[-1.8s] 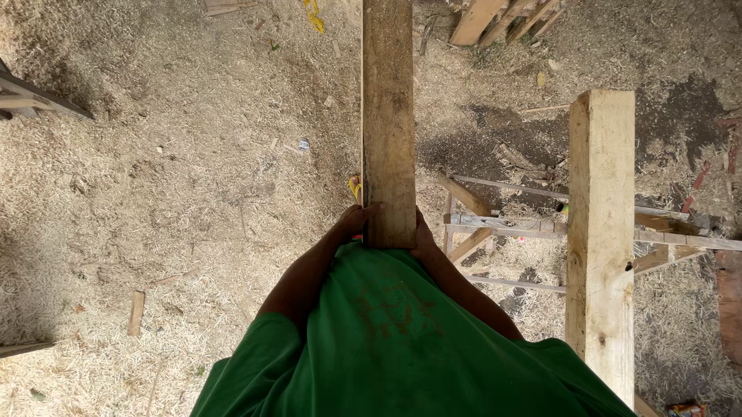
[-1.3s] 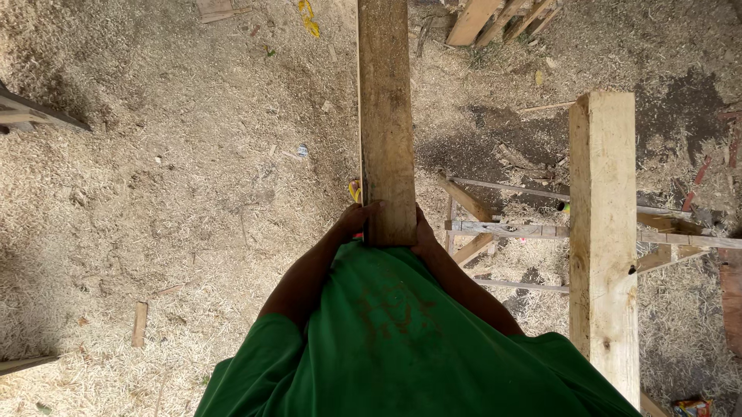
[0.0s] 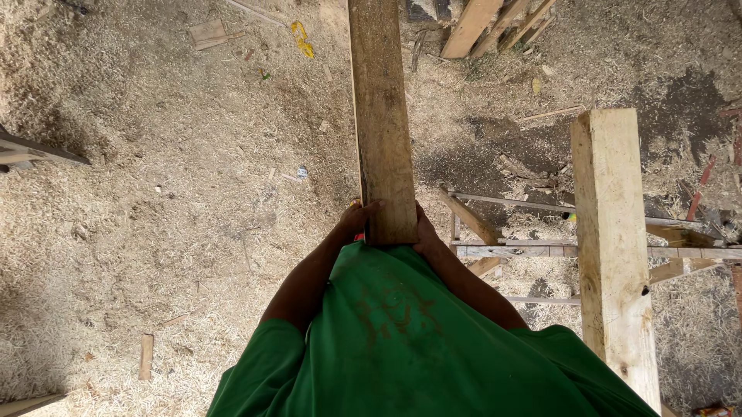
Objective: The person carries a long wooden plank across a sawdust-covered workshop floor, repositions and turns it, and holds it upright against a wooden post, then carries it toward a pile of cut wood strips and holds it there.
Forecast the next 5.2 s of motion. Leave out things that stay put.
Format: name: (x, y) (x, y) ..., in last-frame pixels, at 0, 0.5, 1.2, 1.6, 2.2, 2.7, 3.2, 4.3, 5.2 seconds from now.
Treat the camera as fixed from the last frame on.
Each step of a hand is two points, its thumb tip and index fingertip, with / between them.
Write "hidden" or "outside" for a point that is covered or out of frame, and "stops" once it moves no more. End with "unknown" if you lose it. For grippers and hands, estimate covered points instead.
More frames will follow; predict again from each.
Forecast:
long weathered wooden plank: (384, 122) (383, 108) (379, 91) (378, 80) (378, 66) (378, 61) (378, 51) (377, 35) (376, 19)
left hand: (384, 200)/(386, 202) (383, 186)/(378, 200) (380, 170)/(375, 186) (380, 161)/(376, 178) (380, 151)/(376, 170) (380, 144)/(376, 161) (379, 134)/(375, 153) (379, 123)/(377, 142) (378, 115)/(375, 133)
right hand: (412, 194)/(390, 194) (411, 179)/(391, 179) (404, 163)/(390, 162) (402, 155)/(393, 152) (406, 144)/(386, 150) (406, 135)/(385, 141) (405, 123)/(382, 133) (406, 116)/(380, 136) (404, 106)/(379, 118)

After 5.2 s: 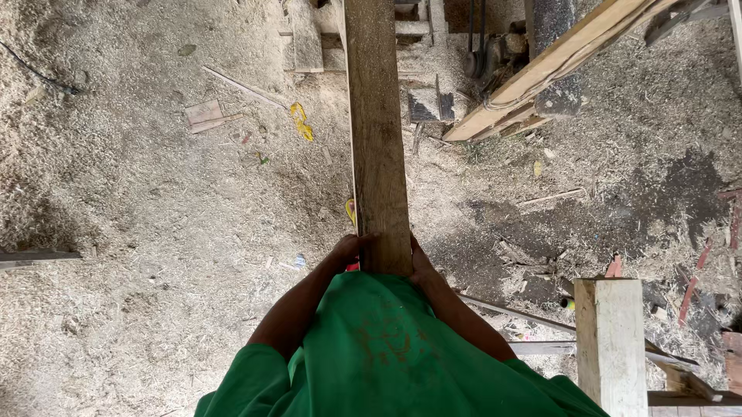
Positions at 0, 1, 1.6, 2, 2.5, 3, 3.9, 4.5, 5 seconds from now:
long weathered wooden plank: (378, 136) (375, 103) (375, 80) (372, 65) (371, 48) (369, 33) (370, 31) (370, 18) outside
left hand: (379, 233)/(375, 243) (375, 203)/(372, 212) (375, 184)/(370, 198) (374, 172)/(369, 187) (373, 158)/(367, 172) (371, 142)/(365, 161) (369, 137)/(365, 157) (366, 132)/(365, 148) (363, 111)/(360, 132)
right hand: (406, 225)/(379, 232) (405, 195)/(380, 203) (404, 180)/(376, 189) (402, 166)/(374, 175) (401, 150)/(372, 158) (399, 135)/(373, 144) (400, 131)/(376, 140) (400, 126)/(375, 136) (396, 107)/(372, 115)

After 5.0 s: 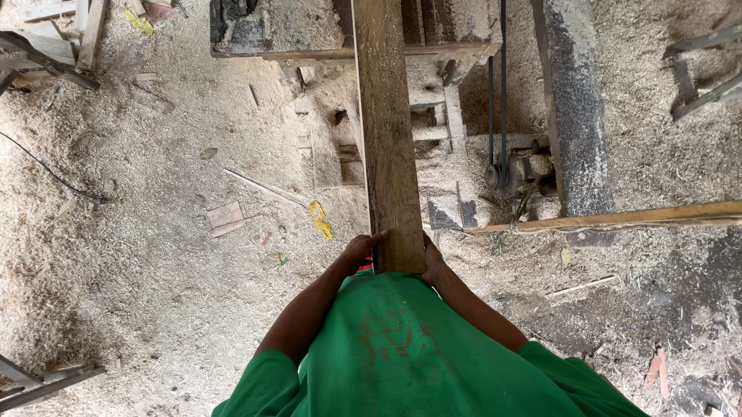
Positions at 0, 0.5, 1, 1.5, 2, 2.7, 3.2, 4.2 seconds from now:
long weathered wooden plank: (388, 136) (390, 123) (388, 111) (386, 104) (385, 87) (398, 69) (506, 83) (506, 83)
left hand: (384, 232)/(382, 246) (386, 217)/(383, 232) (385, 207)/(385, 222) (383, 198)/(383, 213) (380, 180)/(380, 196) (365, 141)/(365, 154) (228, 98)/(238, 109) outside
right hand: (417, 226)/(393, 232) (419, 212)/(395, 219) (417, 205)/(394, 213) (414, 197)/(393, 202) (412, 182)/(392, 187) (390, 136)/(409, 137) (248, 112)/(263, 119) outside

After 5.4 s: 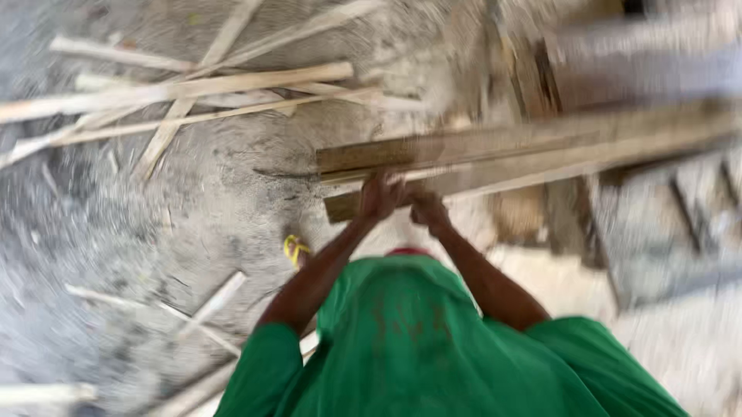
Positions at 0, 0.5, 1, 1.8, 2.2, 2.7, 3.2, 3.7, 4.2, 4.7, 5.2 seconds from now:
long weathered wooden plank: (510, 139) (449, 148) (427, 154) (408, 156) (401, 156) (391, 156) (380, 156) (370, 156) (365, 159) (359, 161) (357, 160)
narrow sawn wooden plank: (516, 171) (468, 187) (437, 197) (416, 196) (410, 198) (395, 195) (385, 197) (373, 199) (364, 201) (366, 205) (360, 202)
left hand: (405, 182)/(394, 175) (377, 177)/(373, 142) (374, 172)/(373, 174) (358, 175)/(357, 173) (349, 174)/(352, 172) (337, 175)/(340, 174) (324, 176)/(329, 175) (312, 176)/(319, 175) (306, 181)/(309, 172) (295, 182)/(302, 179) (292, 182)/(301, 180)
right hand: (405, 197)/(407, 191) (405, 193)/(400, 217) (410, 196)/(392, 217) (392, 197)/(372, 217) (384, 197)/(368, 220) (369, 194)/(347, 215) (354, 196)/(338, 218) (341, 199)/(329, 219) (328, 200)/(330, 220) (327, 203)/(330, 219) (315, 204)/(332, 209)

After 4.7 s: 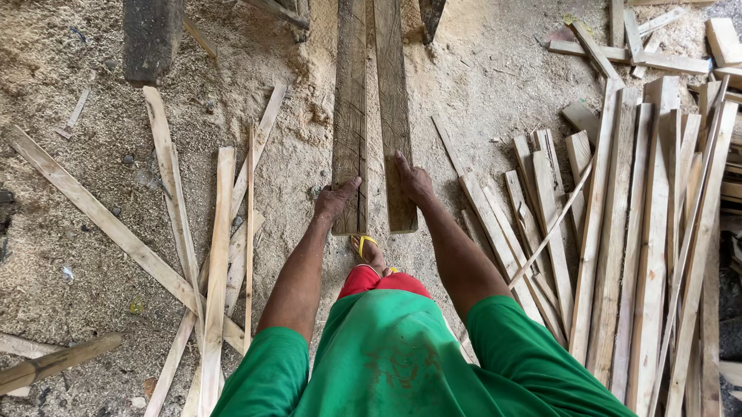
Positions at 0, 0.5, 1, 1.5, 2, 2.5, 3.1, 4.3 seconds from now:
long weathered wooden plank: (350, 116) (349, 117) (350, 123) (350, 128) (350, 140) (351, 153) (353, 171) (352, 208)
narrow sawn wooden plank: (394, 116) (393, 117) (394, 123) (395, 129) (395, 140) (396, 153) (398, 170) (399, 211)
left hand: (360, 181)/(352, 188) (359, 185)/(353, 189) (360, 193)/(353, 195) (362, 202)/(353, 213) (362, 214)/(354, 215) (364, 224)/(353, 220) (364, 242)/(352, 233) (366, 277)/(344, 277)
right hand: (388, 151)/(397, 164) (387, 160)/(391, 154) (393, 163)/(401, 191) (390, 178)/(395, 189) (395, 182)/(401, 212) (396, 194)/(401, 222) (383, 224)/(404, 241) (379, 277)/(407, 276)

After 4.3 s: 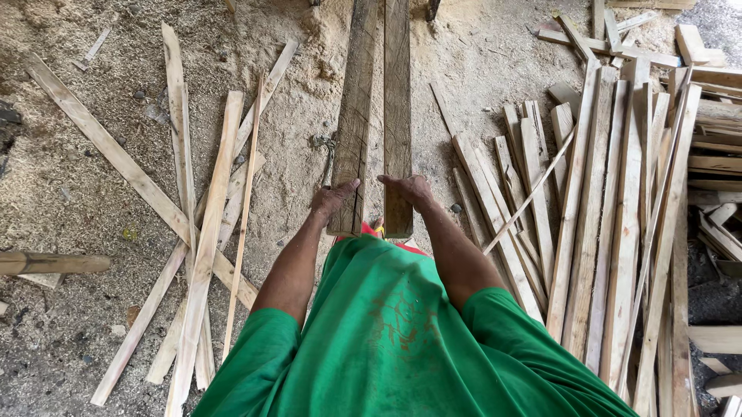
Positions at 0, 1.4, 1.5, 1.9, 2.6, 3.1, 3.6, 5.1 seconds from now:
long weathered wooden plank: (355, 117) (356, 146) (356, 150) (353, 164) (348, 225) (344, 230) (352, 228) (353, 93)
narrow sawn wooden plank: (398, 118) (395, 147) (395, 149) (396, 165) (412, 226) (441, 228) (418, 234) (400, 129)
left hand: (363, 181)/(340, 193) (358, 226)/(343, 228) (358, 226)/(345, 229) (358, 236)/(339, 237) (343, 301)/(341, 304) (336, 312)/(333, 315) (348, 311)/(343, 313) (348, 152)/(347, 168)
right hand: (375, 177)/(400, 191) (376, 223)/(399, 231) (377, 224)/(399, 231) (377, 234)/(405, 234) (398, 300)/(427, 295) (452, 311)/(466, 309) (380, 290)/(388, 295) (341, 132)/(371, 130)

